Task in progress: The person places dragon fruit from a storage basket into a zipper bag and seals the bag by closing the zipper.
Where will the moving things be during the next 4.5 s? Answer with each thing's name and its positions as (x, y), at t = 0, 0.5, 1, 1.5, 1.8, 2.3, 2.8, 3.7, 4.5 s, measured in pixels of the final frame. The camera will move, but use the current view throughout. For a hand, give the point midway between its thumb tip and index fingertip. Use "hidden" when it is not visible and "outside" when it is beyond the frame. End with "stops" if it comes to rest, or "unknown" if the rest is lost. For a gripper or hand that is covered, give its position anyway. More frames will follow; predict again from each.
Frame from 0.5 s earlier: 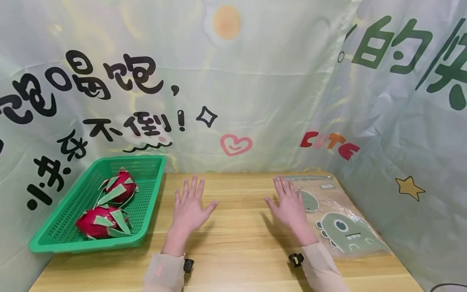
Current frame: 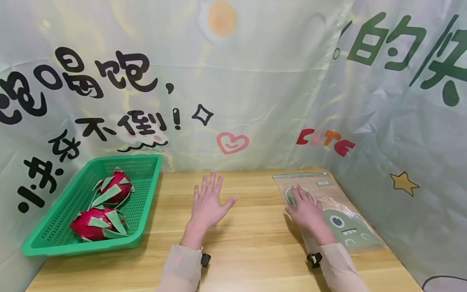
clear zipper bag with green dinosaur print: (327, 210) (326, 208) (320, 209) (300, 211) (287, 214) (275, 217) (256, 220) (250, 213) (244, 207)
left hand: (233, 187) (254, 196) (262, 195) (253, 188) (248, 190) (240, 193) (226, 187) (223, 179) (211, 175)
right hand: (294, 198) (296, 211) (292, 210) (280, 210) (267, 213) (254, 220) (267, 192) (269, 174) (273, 170)

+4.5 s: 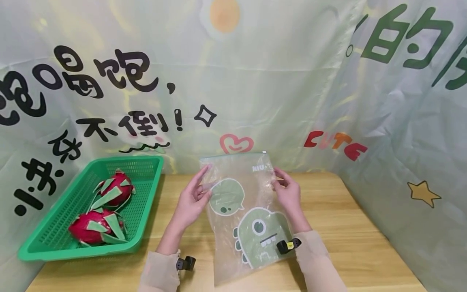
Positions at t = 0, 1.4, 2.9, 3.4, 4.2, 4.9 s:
clear zipper bag with green dinosaur print: (247, 214) (247, 226) (254, 220) (254, 222) (250, 218) (245, 207)
left hand: (213, 180) (216, 186) (235, 201) (235, 200) (232, 199) (213, 192)
right hand: (278, 174) (271, 173) (244, 189) (238, 195) (243, 197) (259, 187)

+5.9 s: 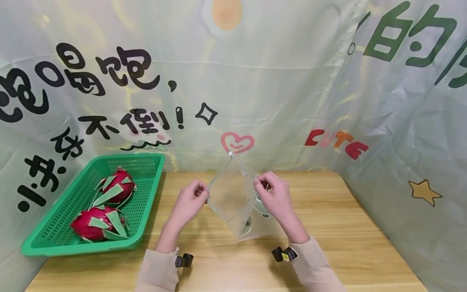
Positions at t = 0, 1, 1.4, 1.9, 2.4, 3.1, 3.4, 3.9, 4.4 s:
clear zipper bag with green dinosaur print: (242, 203) (252, 208) (251, 207) (252, 206) stops
left hand: (211, 192) (188, 186) (152, 188) (114, 188) (103, 197) (109, 207) (112, 212) (108, 211) (102, 209)

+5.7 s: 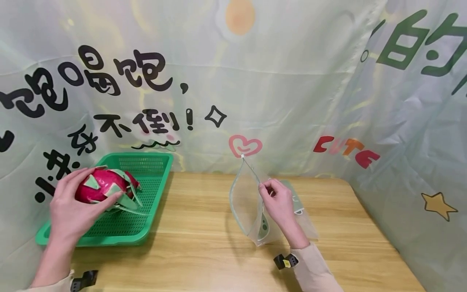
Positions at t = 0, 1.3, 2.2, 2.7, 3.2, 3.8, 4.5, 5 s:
clear zipper bag with green dinosaur print: (259, 212) (261, 212) (264, 214) (264, 217) (264, 212) (265, 202) stops
pink dragon fruit with green leaves: (101, 188) (190, 168) (227, 184) (236, 193) (232, 194) (232, 194) (232, 192) (233, 197)
left hand: (108, 182) (191, 167) (232, 185) (241, 193) (239, 195) (242, 198) (234, 190) (238, 196)

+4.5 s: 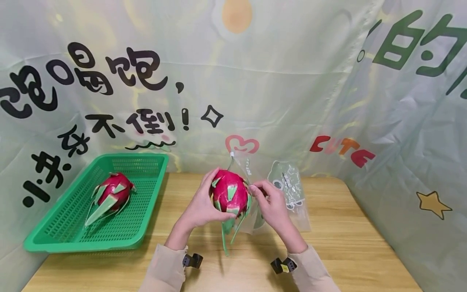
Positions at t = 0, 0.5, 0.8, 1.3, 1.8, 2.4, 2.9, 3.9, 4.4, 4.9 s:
clear zipper bag with green dinosaur print: (263, 203) (264, 203) (263, 203) (257, 206) (254, 211) (253, 212) (253, 210) (246, 194) (251, 184) (239, 195)
pink dragon fruit with green leaves: (230, 194) (231, 199) (232, 199) (233, 204) (237, 215) (236, 214) (237, 214) (243, 207) (246, 208) (239, 217)
left hand: (232, 191) (235, 197) (236, 197) (237, 195) (235, 196) (232, 213) (234, 209) (224, 171) (223, 146) (210, 159)
right hand: (254, 190) (254, 191) (253, 191) (250, 192) (250, 193) (251, 191) (253, 190) (272, 169) (288, 148) (268, 171)

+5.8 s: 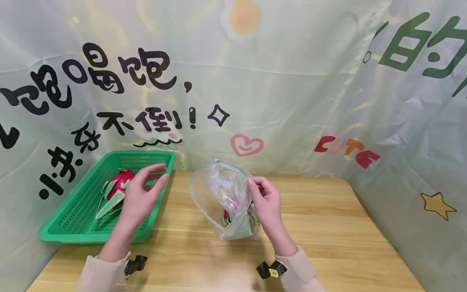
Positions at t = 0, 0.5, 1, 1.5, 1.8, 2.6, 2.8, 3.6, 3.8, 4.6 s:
pink dragon fruit with green leaves: (121, 187) (121, 187) (121, 187) (121, 187) (121, 187) (125, 187) (125, 187) (126, 186) (127, 183) (129, 168)
left hand: (169, 170) (134, 177) (132, 184) (131, 189) (131, 191) (129, 191) (130, 191) (130, 186) (128, 184) (130, 172)

